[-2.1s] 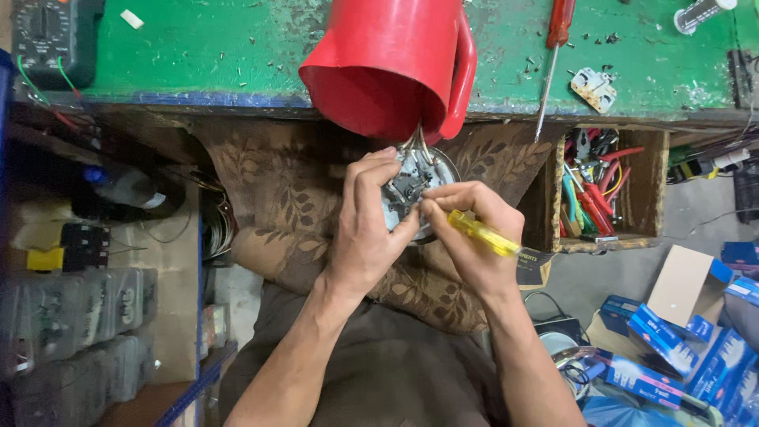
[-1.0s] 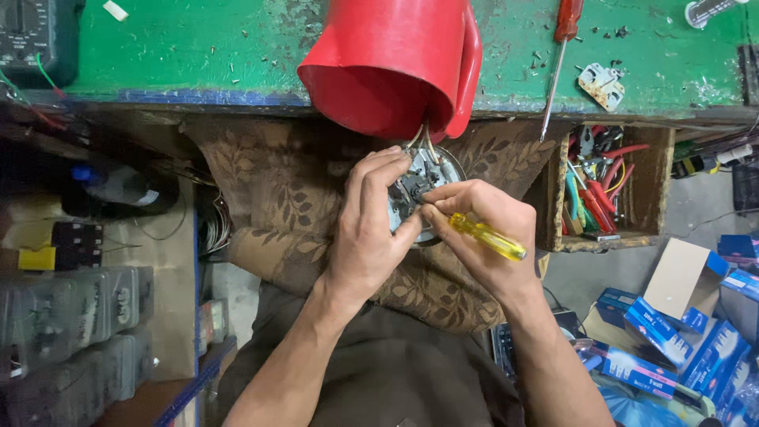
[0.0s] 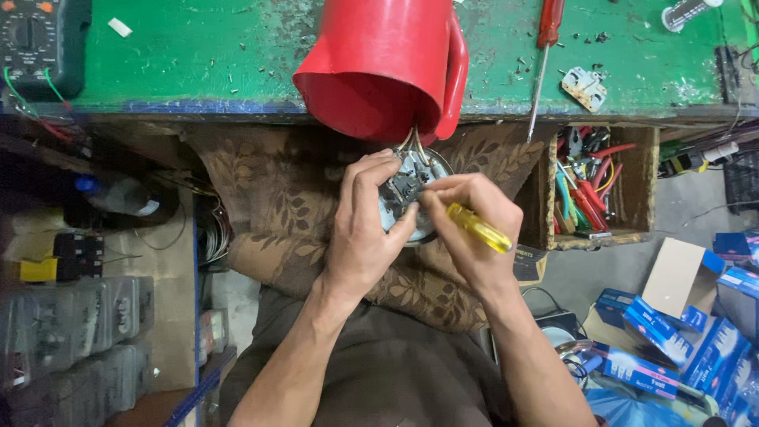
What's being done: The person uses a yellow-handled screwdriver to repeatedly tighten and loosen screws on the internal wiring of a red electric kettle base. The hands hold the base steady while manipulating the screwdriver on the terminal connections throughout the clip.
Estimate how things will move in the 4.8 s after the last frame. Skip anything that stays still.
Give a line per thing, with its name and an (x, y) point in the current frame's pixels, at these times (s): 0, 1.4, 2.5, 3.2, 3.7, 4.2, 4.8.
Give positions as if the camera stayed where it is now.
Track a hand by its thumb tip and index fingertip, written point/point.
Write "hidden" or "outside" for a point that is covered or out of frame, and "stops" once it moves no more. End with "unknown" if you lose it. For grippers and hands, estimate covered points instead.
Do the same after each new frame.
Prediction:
yellow-handled screwdriver: (465, 219) (494, 214) (481, 215) (482, 199) (455, 206) (478, 195) (470, 202)
left hand: (411, 201)/(397, 163) (423, 210)/(383, 163) (428, 201)/(400, 172) (425, 206)/(403, 163) (424, 206)/(401, 175) (423, 211)/(399, 177) (427, 212)/(404, 179)
right hand: (426, 194)/(435, 199) (441, 194)/(454, 197) (438, 190)/(449, 198) (440, 176)/(446, 187) (429, 184)/(441, 198) (427, 191)/(443, 196) (436, 185)/(444, 194)

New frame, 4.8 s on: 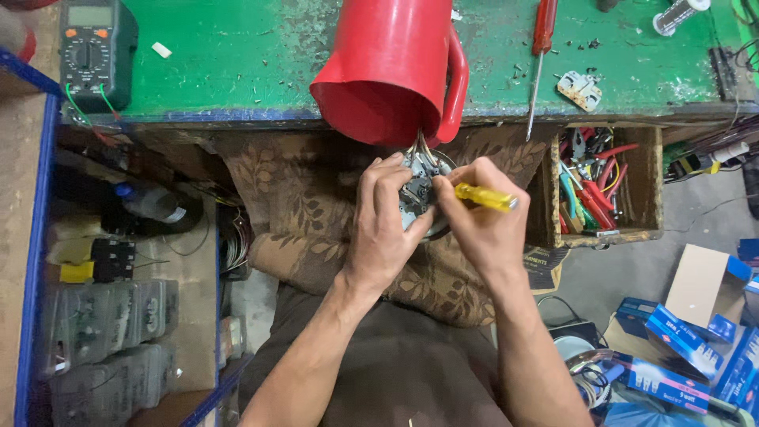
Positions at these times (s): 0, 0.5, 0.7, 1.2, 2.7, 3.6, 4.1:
yellow-handled screwdriver: (473, 193) (478, 194) (480, 191) (475, 211) (475, 215) (471, 212) (470, 219)
right hand: (441, 178)/(449, 186) (443, 180)/(451, 187) (439, 181)/(449, 186) (438, 196)/(444, 201) (431, 203)/(442, 197) (429, 198)/(436, 197) (432, 204)/(441, 205)

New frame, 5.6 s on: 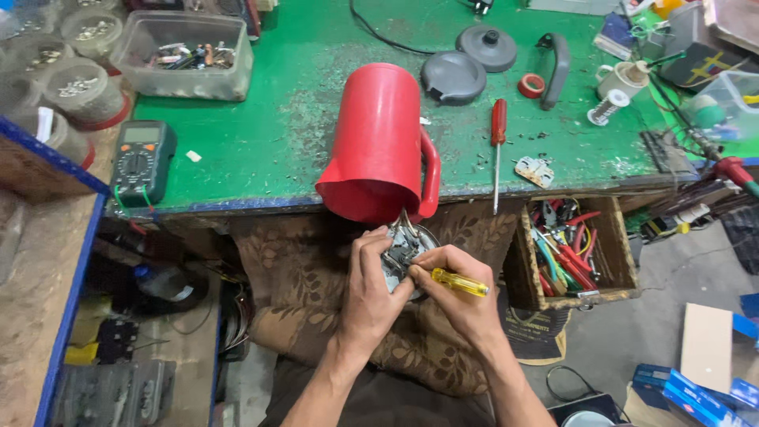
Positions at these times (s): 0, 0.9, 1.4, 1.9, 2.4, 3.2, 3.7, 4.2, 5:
yellow-handled screwdriver: (448, 279) (454, 272) (426, 266) (431, 266) (438, 265) (428, 262) (424, 261) (434, 258) (427, 255)
right hand: (411, 272)/(419, 270) (416, 261)/(423, 259) (392, 255)/(400, 253) (396, 255)/(402, 254) (403, 257)/(410, 256) (394, 253)/(401, 252) (389, 254)/(396, 251) (398, 257)/(403, 253) (391, 253)/(395, 245)

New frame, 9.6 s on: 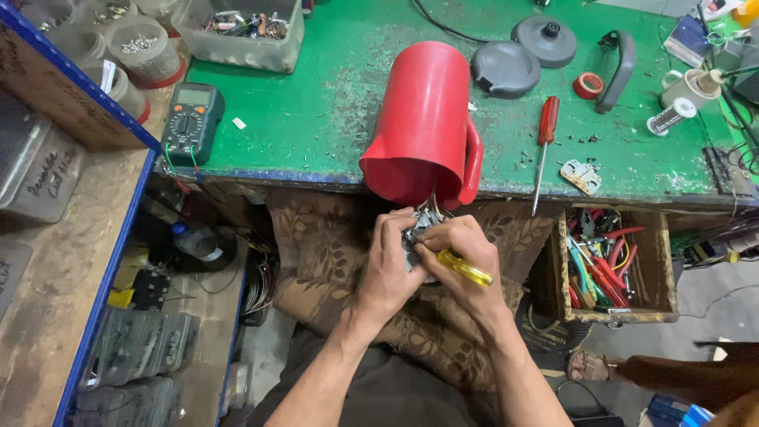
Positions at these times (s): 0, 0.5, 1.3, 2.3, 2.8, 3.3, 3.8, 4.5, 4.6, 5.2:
yellow-handled screwdriver: (454, 262) (449, 258) (448, 262) (459, 270) (458, 270) (460, 267) (469, 253) (469, 255) (466, 258) (476, 257)
right hand: (416, 248)/(425, 249) (414, 243)/(421, 242) (415, 247)/(421, 248) (427, 259)/(433, 258) (425, 255)/(432, 259) (423, 258)/(432, 260) (428, 245)/(436, 241) (432, 251)/(437, 243) stops

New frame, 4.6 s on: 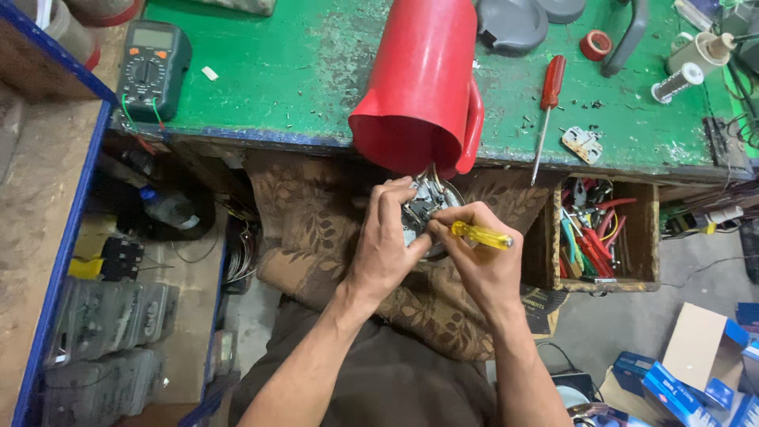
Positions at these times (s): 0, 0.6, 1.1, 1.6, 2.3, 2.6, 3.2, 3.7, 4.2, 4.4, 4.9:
yellow-handled screwdriver: (470, 232) (479, 231) (480, 237) (473, 238) (462, 249) (465, 247) (461, 237) (451, 241) (453, 238) (474, 245) (482, 244)
right hand: (431, 226)/(436, 216) (432, 224)/(440, 217) (436, 225)/(447, 222) (428, 228)/(439, 223) (426, 235)/(431, 237) (428, 236)/(436, 234) (422, 219)/(432, 216) (416, 221)/(426, 222) (418, 218)/(427, 220) (436, 220)/(442, 226) (443, 221)/(454, 221)

